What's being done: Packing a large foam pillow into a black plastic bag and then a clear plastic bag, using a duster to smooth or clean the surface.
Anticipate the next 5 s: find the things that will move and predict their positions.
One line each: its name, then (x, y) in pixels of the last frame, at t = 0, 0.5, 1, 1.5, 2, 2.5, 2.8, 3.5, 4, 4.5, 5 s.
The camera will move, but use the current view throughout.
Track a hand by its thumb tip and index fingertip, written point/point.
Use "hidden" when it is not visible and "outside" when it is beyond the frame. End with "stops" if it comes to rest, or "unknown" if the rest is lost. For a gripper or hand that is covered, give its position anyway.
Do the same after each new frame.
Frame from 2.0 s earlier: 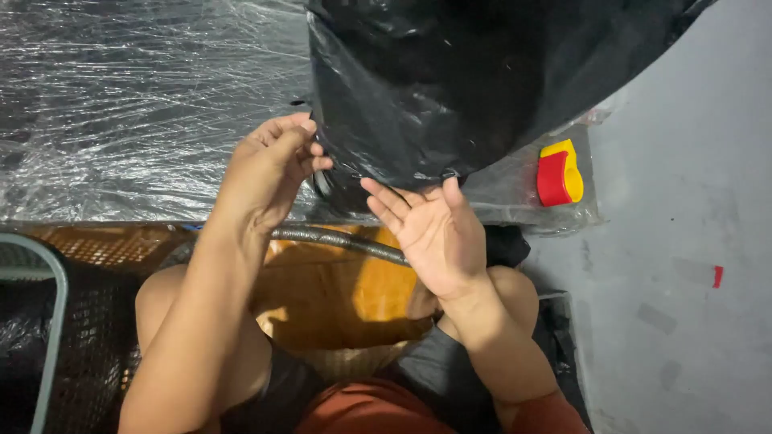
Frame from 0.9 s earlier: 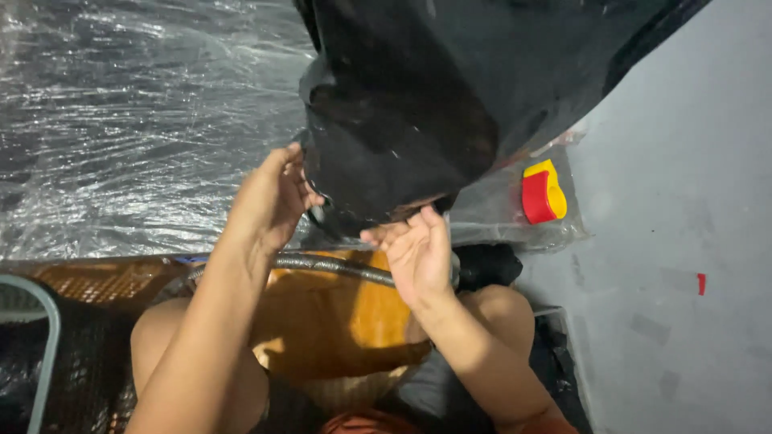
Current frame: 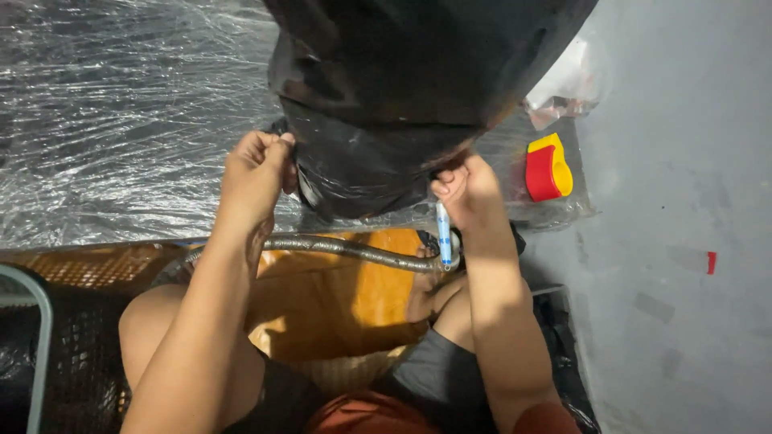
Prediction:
pillow in black plastic bag: (404, 90) (405, 80) (402, 74) (402, 69) (389, 73) (384, 76) (379, 82) (370, 91) (377, 94) (372, 91) (371, 97)
left hand: (288, 137)/(288, 149) (266, 118)/(259, 81) (272, 123)/(298, 93) (293, 149)/(279, 87) (310, 169)/(279, 88) (344, 176)/(284, 89) (348, 183)/(284, 98) (346, 193)/(279, 114) (354, 192)/(287, 112) (359, 181)/(272, 84) (357, 184)/(275, 92)
right hand: (455, 145)/(456, 154) (456, 121)/(439, 127) (468, 112)/(443, 107) (468, 133)/(440, 105) (448, 145)/(441, 133) (451, 148)/(446, 126) (465, 134)/(447, 116) (422, 153)/(413, 137) (494, 112)/(467, 78) (453, 141)/(447, 112) (445, 141)/(439, 115)

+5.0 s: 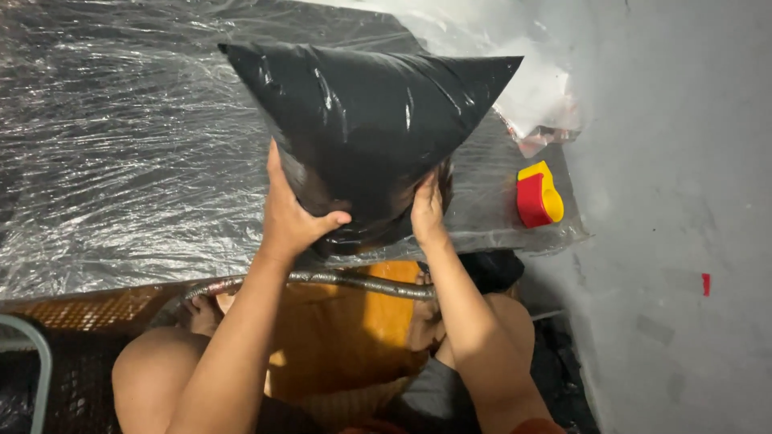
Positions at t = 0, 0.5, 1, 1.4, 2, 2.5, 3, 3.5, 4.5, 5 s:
pillow in black plastic bag: (359, 139) (355, 135) (334, 150) (336, 154) (337, 152) (327, 146) (329, 142) (330, 147) (353, 166) (343, 160)
left hand: (348, 223)/(268, 139) (326, 230)/(275, 171) (301, 168)/(279, 181) (303, 181)/(299, 164) (317, 179)/(317, 172) (338, 190)/(310, 168) (344, 189)/(344, 187) (340, 190)/(335, 190) (349, 240)/(321, 184) (316, 229)/(324, 184)
right hand: (434, 176)/(427, 151) (410, 180)/(399, 177) (383, 168)/(400, 181) (383, 176)/(385, 157) (376, 176)/(376, 155) (359, 186)/(350, 177) (361, 180)/(358, 163) (380, 187)/(396, 164) (391, 204)/(382, 187) (364, 237)/(344, 219)

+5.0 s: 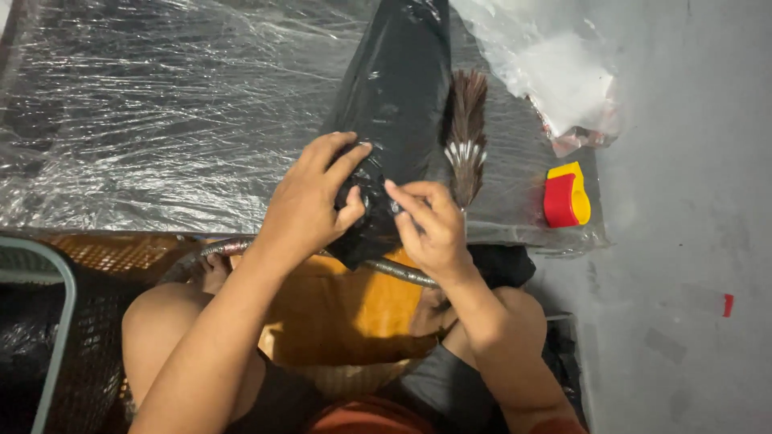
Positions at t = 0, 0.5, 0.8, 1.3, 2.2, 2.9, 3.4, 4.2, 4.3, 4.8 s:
pillow in black plastic bag: (392, 127) (348, 127) (339, 122) (329, 121) (305, 126) (317, 140) (314, 150) (324, 151) stops
feather duster with blue handle: (466, 163) (466, 163) (466, 163) (466, 163) (466, 163) (466, 163) (466, 163) (466, 163) (466, 163) (413, 144)
left hand: (356, 193)/(369, 148) (290, 166)/(290, 131) (276, 200)/(270, 126) (294, 198)/(294, 176) (277, 174)/(227, 146) (297, 186)/(247, 120) (337, 213)/(269, 127) (328, 224)/(258, 131) (331, 223)/(257, 131) (334, 232)/(249, 137)
right hand: (401, 207)/(385, 185) (410, 171)/(412, 158) (392, 186)/(402, 158) (378, 211)/(372, 197) (353, 204)/(356, 182) (341, 239)/(332, 221) (361, 208)/(381, 189) (449, 216)/(483, 188) (446, 231)/(477, 202) (443, 238)/(450, 211)

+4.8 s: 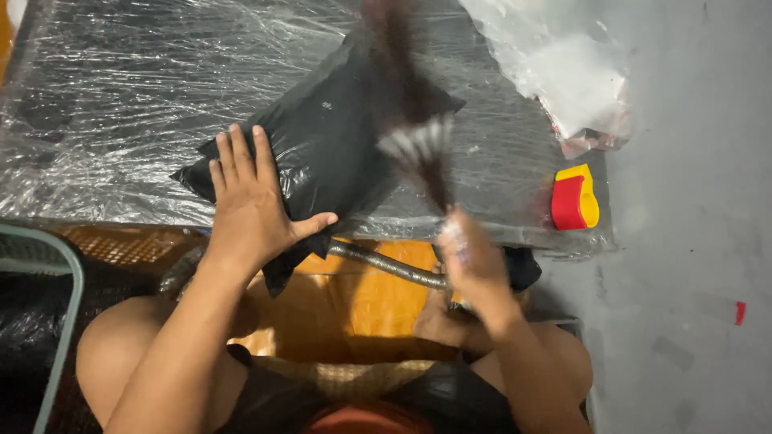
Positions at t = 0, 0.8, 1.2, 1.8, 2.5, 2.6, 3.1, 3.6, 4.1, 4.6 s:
pillow in black plastic bag: (323, 151) (342, 160) (336, 155) (341, 140) (327, 141) (331, 143) (355, 139) (329, 127) (309, 126) (313, 125)
feather duster with blue handle: (419, 142) (449, 118) (436, 125) (347, 177) (496, 136) stops
left hand: (337, 229)/(253, 133) (350, 250)/(296, 163) (344, 244)/(270, 150) (319, 201)/(238, 133) (324, 198)/(239, 120) (328, 200)/(246, 124) (319, 155)/(256, 140) (285, 149)/(244, 112) (270, 137)/(210, 80) (293, 126)/(236, 106)
right hand: (447, 238)/(454, 211) (493, 196)/(499, 176) (473, 207)/(480, 188) (423, 242)/(424, 224) (453, 192)/(460, 180) (387, 215)/(380, 203) (385, 202)/(368, 207) (324, 249)/(310, 210) (507, 187)/(532, 172) (502, 199)/(515, 202)

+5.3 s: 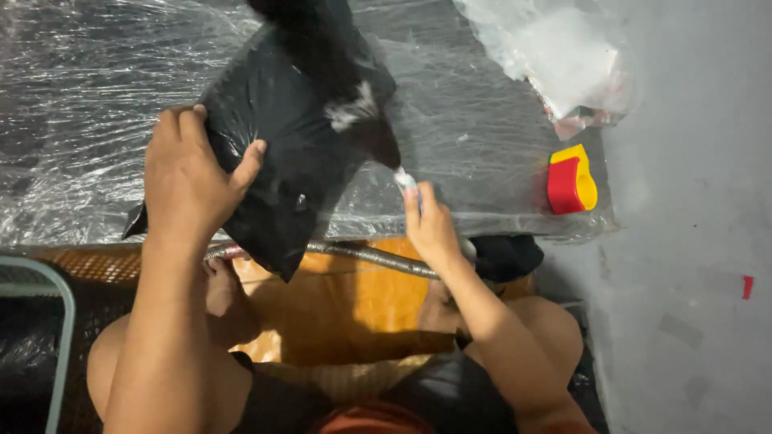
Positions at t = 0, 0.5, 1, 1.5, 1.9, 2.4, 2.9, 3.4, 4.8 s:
pillow in black plastic bag: (283, 139) (276, 136) (282, 130) (282, 132) (280, 138) (312, 150) (323, 193) (311, 228) (326, 215)
feather duster with blue handle: (356, 115) (374, 114) (471, 113) stops
left hand: (260, 148)/(199, 113) (254, 144)/(193, 112) (267, 167)/(212, 110) (283, 185)/(243, 129) (284, 191)/(254, 139) (257, 184)/(239, 134) (288, 146)/(265, 139) (313, 156)/(308, 145) (290, 154)/(286, 147)
right hand: (411, 192)/(410, 197) (414, 198)/(415, 201) (453, 175)/(470, 151) (410, 125)/(434, 103) (416, 76)/(429, 64) (435, 81)/(420, 94) (470, 181)/(454, 169) (425, 176)/(408, 194) (367, 140)/(372, 132)

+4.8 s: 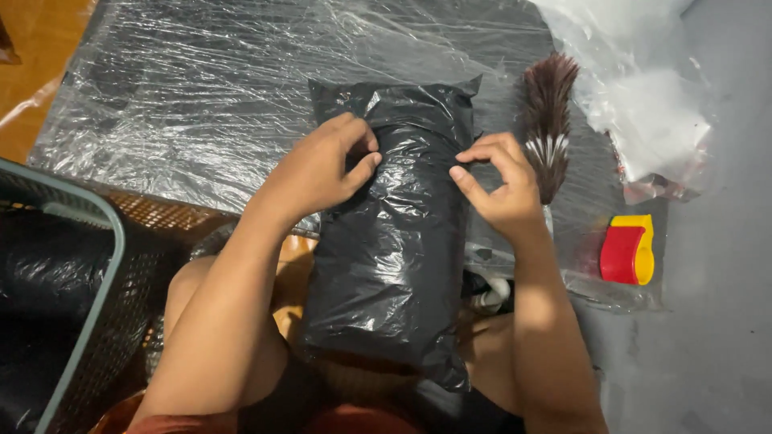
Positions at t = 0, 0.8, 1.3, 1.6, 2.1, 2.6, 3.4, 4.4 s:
pillow in black plastic bag: (392, 229) (395, 229) (394, 233) (397, 237) (402, 244) (402, 248) (408, 238) (424, 252)
left hand: (376, 161)/(372, 152) (385, 167)/(381, 160) (392, 159)/(389, 152) (400, 169)/(393, 160) (409, 176)/(407, 169) (417, 172)/(394, 169) (410, 153)/(388, 155) (443, 196)/(434, 172)
right hand: (453, 165)/(461, 158) (457, 170)/(468, 166) (455, 168)/(464, 170) (485, 159)/(488, 163) (449, 180)/(454, 180) (460, 174)/(466, 171) (489, 171)/(489, 177) (461, 154)/(470, 161)

